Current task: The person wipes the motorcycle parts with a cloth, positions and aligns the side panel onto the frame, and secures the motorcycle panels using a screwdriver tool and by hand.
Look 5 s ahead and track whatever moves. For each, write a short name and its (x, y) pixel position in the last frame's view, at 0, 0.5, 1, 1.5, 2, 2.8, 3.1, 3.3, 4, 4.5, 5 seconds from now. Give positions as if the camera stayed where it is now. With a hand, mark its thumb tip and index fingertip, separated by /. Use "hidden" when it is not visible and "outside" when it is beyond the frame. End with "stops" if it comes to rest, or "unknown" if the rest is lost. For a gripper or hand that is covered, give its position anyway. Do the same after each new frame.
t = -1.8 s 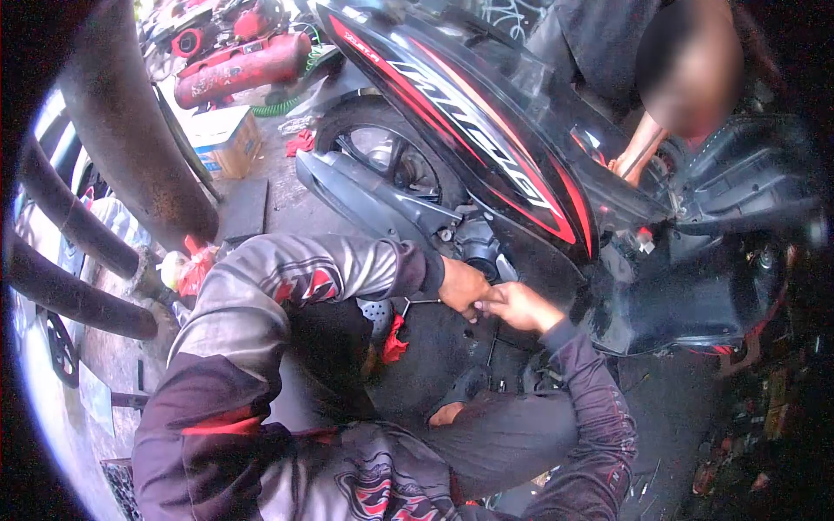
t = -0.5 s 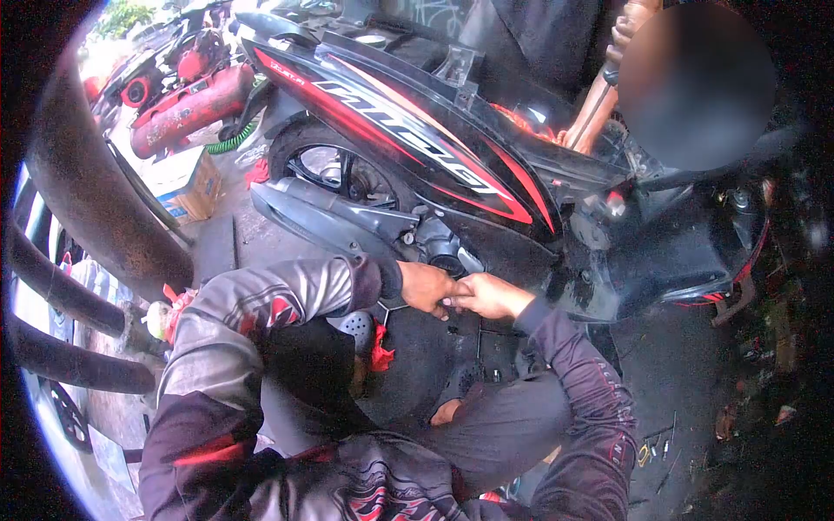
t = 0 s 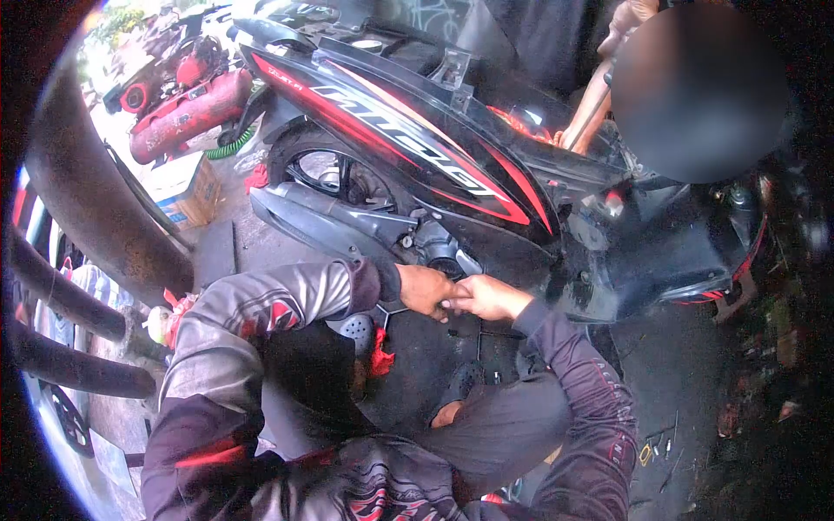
left hand: (444, 323)/(463, 301) (462, 277)/(481, 256) (469, 80)/(470, 55) (469, 84)/(447, 35) (472, 68)/(453, 42) (473, 64)/(457, 46) (474, 68)/(462, 50) (463, 77)/(460, 56) (464, 85)/(456, 71) (465, 83)/(453, 75) (476, 80)/(464, 77)
right hand: (446, 306)/(458, 308) (450, 300)/(458, 299) (450, 305)/(467, 312) (542, 306)/(549, 316) (636, 296)/(635, 317) (598, 133)/(597, 143) (589, 129)/(586, 138) (580, 126)/(577, 133) (509, 157)/(501, 159) stops

